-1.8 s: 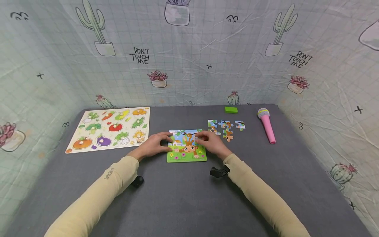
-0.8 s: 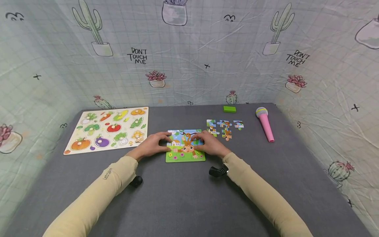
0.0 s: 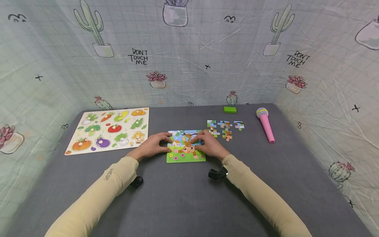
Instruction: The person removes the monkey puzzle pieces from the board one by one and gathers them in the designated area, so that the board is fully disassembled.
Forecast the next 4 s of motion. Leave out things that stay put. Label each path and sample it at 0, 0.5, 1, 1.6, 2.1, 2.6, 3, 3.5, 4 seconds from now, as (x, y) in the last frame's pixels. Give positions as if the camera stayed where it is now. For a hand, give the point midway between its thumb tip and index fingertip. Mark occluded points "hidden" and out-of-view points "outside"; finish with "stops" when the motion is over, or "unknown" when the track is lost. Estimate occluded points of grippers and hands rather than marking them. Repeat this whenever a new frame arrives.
blue and green jigsaw piece: (197, 144) (196, 143) (199, 140) (205, 138) (211, 137) (232, 132) (241, 134) stops
right hand: (192, 146) (193, 144) (196, 140) (200, 138) (206, 137) (227, 131) (237, 134) (240, 135) (241, 136)

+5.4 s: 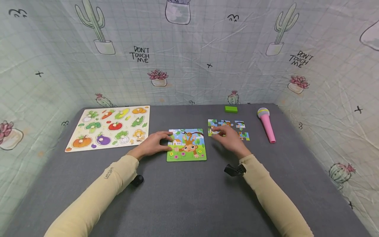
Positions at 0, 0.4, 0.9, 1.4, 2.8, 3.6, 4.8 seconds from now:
green corner jigsaw piece with flowers: (174, 155) (174, 155) (173, 155) (173, 155) (175, 151) (192, 148) (214, 149)
right hand: (211, 133) (183, 146) (173, 153) (172, 153) (176, 151) (191, 146) (213, 148)

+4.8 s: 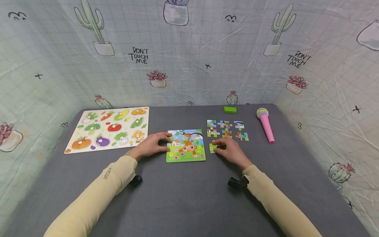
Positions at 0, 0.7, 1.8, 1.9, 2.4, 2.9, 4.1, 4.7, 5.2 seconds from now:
right hand: (212, 148) (213, 149) (203, 144) (197, 145) (186, 151) (186, 153) (186, 155) (185, 154) (188, 151)

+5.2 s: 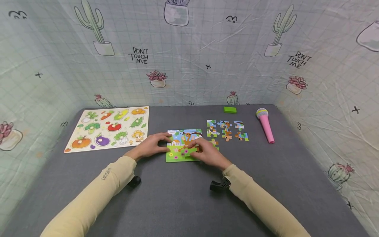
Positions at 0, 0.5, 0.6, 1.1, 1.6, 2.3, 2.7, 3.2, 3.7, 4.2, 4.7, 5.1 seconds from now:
green edge jigsaw piece with pink flower: (189, 151) (206, 144) (210, 143) (222, 145) (233, 145) (228, 148) stops
right hand: (188, 152) (204, 143) (206, 143) (218, 143) (229, 143) (227, 147) (229, 147) (228, 148) (228, 148) (222, 143) (198, 144) (194, 149)

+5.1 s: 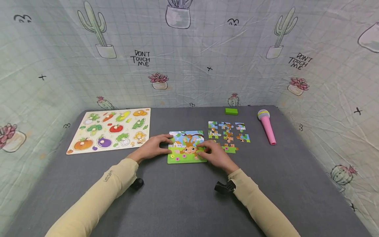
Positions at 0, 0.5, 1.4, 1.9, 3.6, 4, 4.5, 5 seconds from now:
green and brown corner jigsaw piece: (200, 157) (201, 154) (201, 155) (200, 155) (200, 153) (203, 151) (215, 151) (244, 148)
right hand: (196, 151) (195, 155) (194, 157) (195, 157) (196, 151) (200, 150) (212, 150) (239, 147)

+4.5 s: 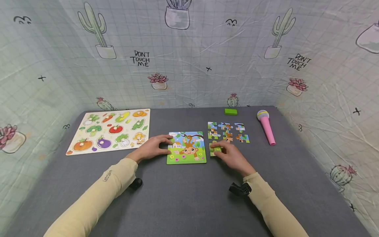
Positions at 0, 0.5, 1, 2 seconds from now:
green and brown corner jigsaw piece: (215, 151) (243, 149) (250, 152) hidden
right hand: (211, 150) (239, 147) (248, 150) unknown

